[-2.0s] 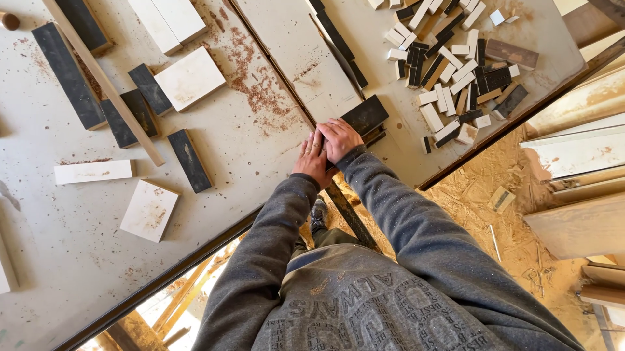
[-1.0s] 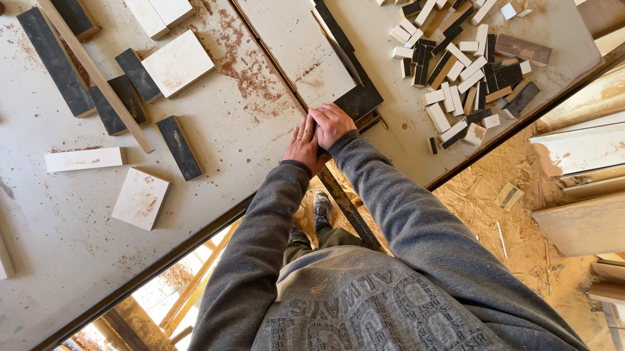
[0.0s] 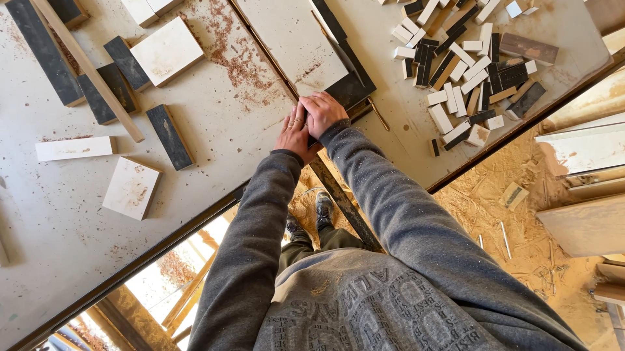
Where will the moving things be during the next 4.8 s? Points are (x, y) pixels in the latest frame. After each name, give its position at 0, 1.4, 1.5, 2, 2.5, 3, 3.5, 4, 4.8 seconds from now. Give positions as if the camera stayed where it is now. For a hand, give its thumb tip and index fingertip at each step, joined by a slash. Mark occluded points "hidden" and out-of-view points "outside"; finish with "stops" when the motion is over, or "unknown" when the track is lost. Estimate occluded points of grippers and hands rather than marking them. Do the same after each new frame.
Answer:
black rectangular wood block: (343, 96) (364, 123) (369, 128) (381, 135) (374, 128) (367, 122) (365, 119) (362, 118) (348, 102)
grey sliding saw table: (106, 123) (134, 136) (139, 139) (147, 149) (136, 148) (128, 147) (126, 144) (125, 141) (113, 134)
left hand: (326, 144)/(311, 108) (344, 166)/(335, 133) (349, 172)/(340, 137) (359, 180)/(352, 142) (354, 171)/(345, 138) (346, 167)/(337, 133) (346, 163)/(334, 129) (344, 159)/(333, 126) (330, 148)/(321, 112)
right hand: (311, 107)/(303, 97) (336, 133)/(329, 123) (341, 137)/(335, 127) (352, 144)/(345, 132) (346, 141)/(338, 127) (337, 136)/(329, 121) (334, 132)/(327, 120) (333, 128)/(326, 116) (319, 113)/(313, 103)

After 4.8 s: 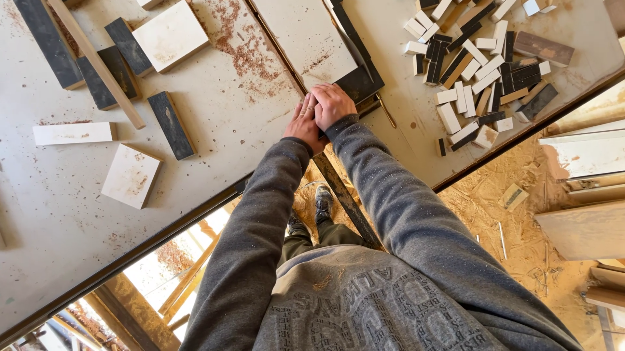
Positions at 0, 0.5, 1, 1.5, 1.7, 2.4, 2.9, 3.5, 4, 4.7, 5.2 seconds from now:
black rectangular wood block: (351, 89) (340, 82) (347, 94) (368, 127) (370, 138) (322, 147) (248, 225) (75, 173) (51, 171) stops
long pale wooden stick: (83, 42) (83, 42) (83, 42) (83, 42) (83, 42) (83, 42) (83, 42) (83, 42) (115, 52) (318, 139) (452, 155)
grey sliding saw table: (106, 109) (101, 103) (107, 108) (128, 121) (136, 128) (129, 111) stops
left hand: (330, 136)/(322, 99) (324, 127)/(316, 93) (329, 139)/(325, 105) (346, 165)/(346, 137) (340, 153)/(343, 139) (305, 163)/(299, 157) (245, 244)/(248, 227) (103, 183)/(105, 181) (207, 128)/(172, 112) (265, 232)/(271, 211) (269, 197)/(261, 181)
right hand: (320, 98)/(314, 88) (312, 89)/(305, 78) (318, 101)/(313, 91) (334, 128)/(335, 118) (337, 142)/(343, 127) (354, 173)/(351, 161) (274, 209)/(270, 194) (271, 238)/(272, 216) (272, 236)/(274, 216) (316, 199)/(329, 162) (374, 139)/(383, 128)

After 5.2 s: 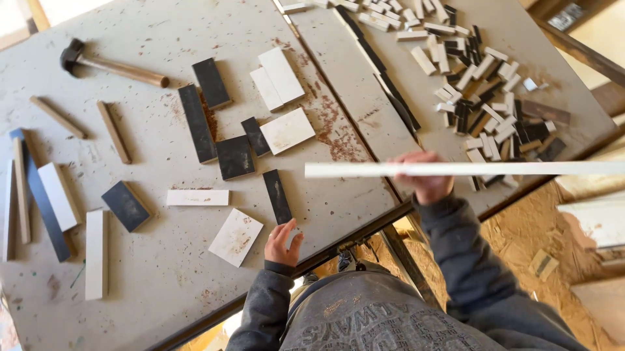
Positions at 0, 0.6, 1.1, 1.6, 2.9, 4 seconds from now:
long pale wooden stick: (469, 169) (326, 56) (335, 40) (345, 30) (485, 99) (536, 99)
left hand: (301, 235)/(294, 221) (299, 257)/(292, 250) (294, 273)/(288, 268) (293, 269)/(286, 263) (312, 267)/(306, 261) (328, 248)/(319, 237)
right hand: (399, 172)/(405, 163) (314, 51)/(315, 46) (324, 32)/(325, 28) (337, 21)/(336, 19) (453, 94)/(453, 88) (495, 90)/(495, 85)

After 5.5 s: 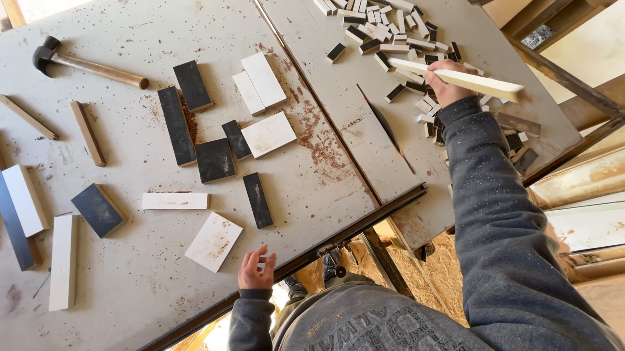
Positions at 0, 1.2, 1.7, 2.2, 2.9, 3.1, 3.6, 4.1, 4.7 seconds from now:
long pale wooden stick: (451, 77) (381, 50) (335, 165) (153, 184) (138, 148) stops
long black wood strip: (10, 219) (10, 219) (10, 219) (10, 219) outside outside (73, 172) (333, 195) (388, 195)
left hand: (273, 254)/(266, 247) (253, 264)/(245, 258) (267, 237)/(245, 221) (189, 239)/(178, 235) (48, 229)/(26, 236) (45, 232)/(35, 240) (161, 254)/(160, 246) (288, 247)/(283, 230) (313, 233)/(318, 220)
right hand: (426, 74)/(429, 72) (362, 43)/(364, 37) (309, 184)/(307, 185) (258, 240)/(253, 227) (269, 249)/(266, 240) (270, 250)/(266, 239) (272, 247)/(267, 240) (330, 227)/(328, 220) (359, 201)/(362, 194)

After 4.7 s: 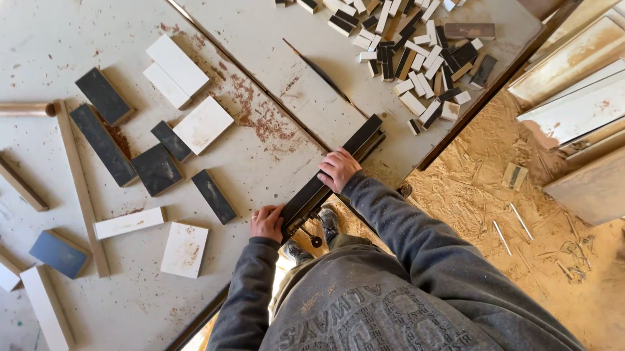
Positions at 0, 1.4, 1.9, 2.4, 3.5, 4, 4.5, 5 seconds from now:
long black wood strip: (328, 173) (321, 163) (313, 162) (306, 159) (315, 165) (344, 170) (340, 170) (329, 164)
grey sliding saw table: (117, 177) (107, 176) (99, 179) (91, 180) (107, 177) (126, 187) (122, 189) (108, 187)
left hand: (282, 220)/(283, 207) (294, 217)/(267, 204) (289, 215)/(261, 205) (283, 215)/(254, 205) (295, 219)/(265, 204) (314, 228)/(294, 207) (312, 228)/(289, 210) (299, 223)/(278, 206)
right hand: (319, 176)/(321, 167) (321, 158)/(315, 158) (314, 155)/(309, 157) (308, 153)/(303, 156) (316, 155)/(314, 157) (338, 168)/(336, 168) (335, 169)/(332, 169) (324, 163)/(321, 165)

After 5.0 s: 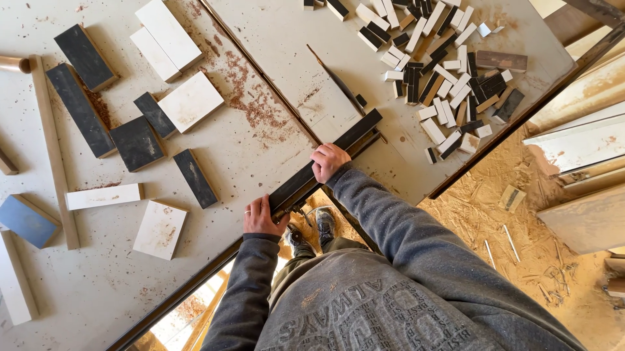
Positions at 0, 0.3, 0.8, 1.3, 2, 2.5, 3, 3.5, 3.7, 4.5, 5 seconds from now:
long black wood strip: (323, 160) (315, 155) (299, 144) (288, 138) (332, 165) (339, 164) (332, 158) (319, 147) (308, 140) (297, 140) (327, 165)
grey sliding saw table: (96, 150) (89, 147) (70, 138) (63, 125) (105, 153) (110, 156) (103, 150) (88, 140) (78, 134) (71, 125) (97, 155)
left hand: (285, 215)/(266, 194) (279, 211)/(258, 191) (264, 199)/(243, 180) (260, 186)/(238, 169) (294, 222)/(280, 197) (298, 223)/(288, 199) (292, 216)/(280, 193) (280, 203)/(267, 182) (271, 196)/(259, 175) (263, 190)/(252, 170) (288, 222)/(282, 197)
right hand: (319, 159)/(316, 160) (311, 154)/(308, 156) (296, 141)/(294, 144) (288, 131)/(287, 133) (327, 165)/(324, 164) (333, 166)/(330, 166) (325, 159)/(323, 160) (312, 146)/(309, 147) (302, 140)/(300, 141) (292, 134)/(292, 136) (322, 164)/(319, 165)

